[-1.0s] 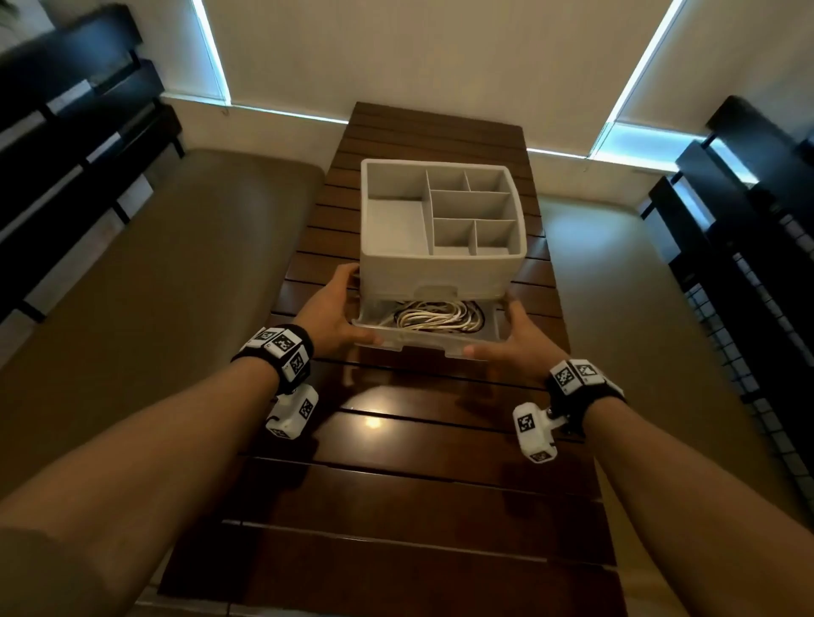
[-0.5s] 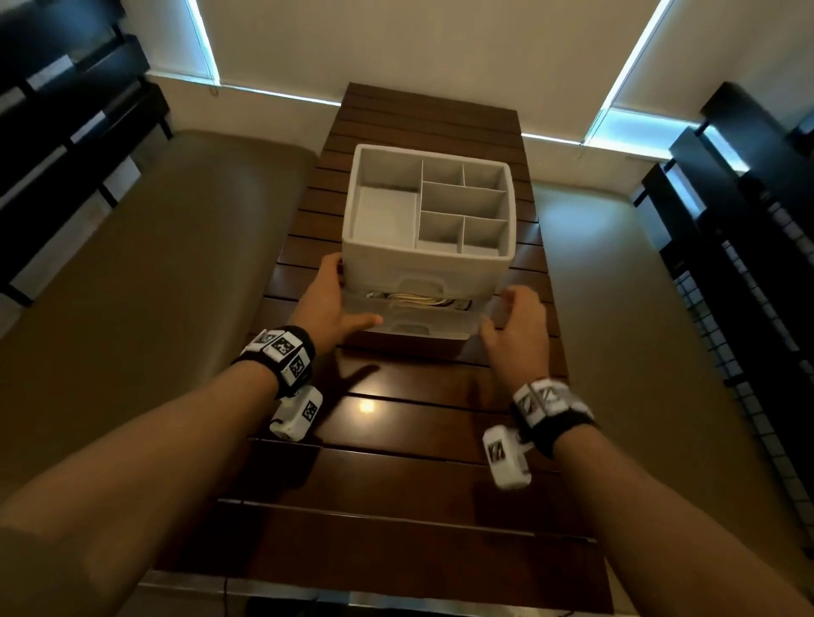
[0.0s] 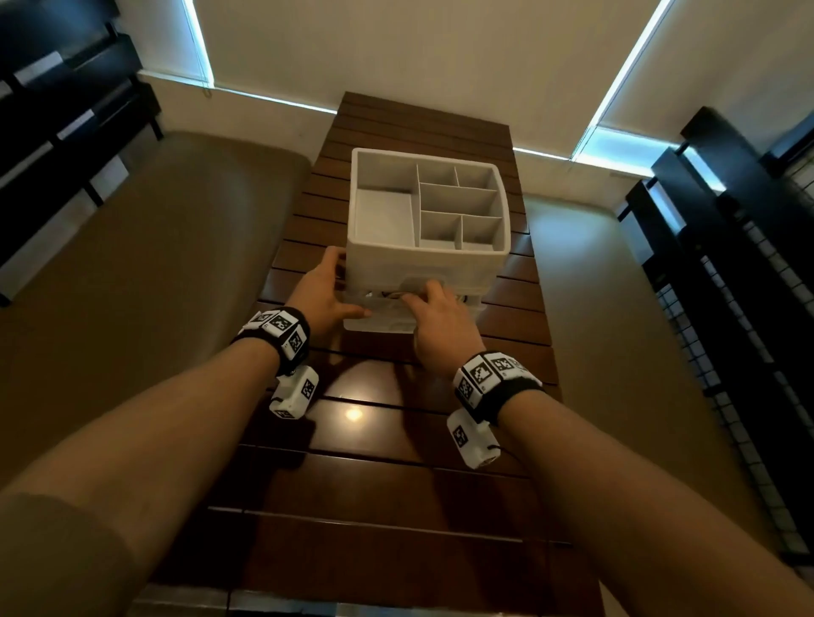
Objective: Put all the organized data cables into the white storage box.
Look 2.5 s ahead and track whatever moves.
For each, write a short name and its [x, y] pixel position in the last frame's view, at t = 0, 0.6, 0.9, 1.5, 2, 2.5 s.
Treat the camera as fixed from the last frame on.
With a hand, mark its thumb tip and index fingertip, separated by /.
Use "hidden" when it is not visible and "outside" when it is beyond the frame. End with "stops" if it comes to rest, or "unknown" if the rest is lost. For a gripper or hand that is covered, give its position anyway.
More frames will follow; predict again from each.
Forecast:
left hand: [372, 316]/[355, 262] [368, 315]/[351, 261] [367, 314]/[353, 260] [368, 312]/[352, 261] [375, 305]/[348, 258] [378, 298]/[359, 251]
right hand: [420, 326]/[404, 295] [424, 322]/[409, 294] [418, 336]/[408, 305] [465, 313]/[504, 281] [462, 311]/[479, 285] [476, 310]/[476, 292]

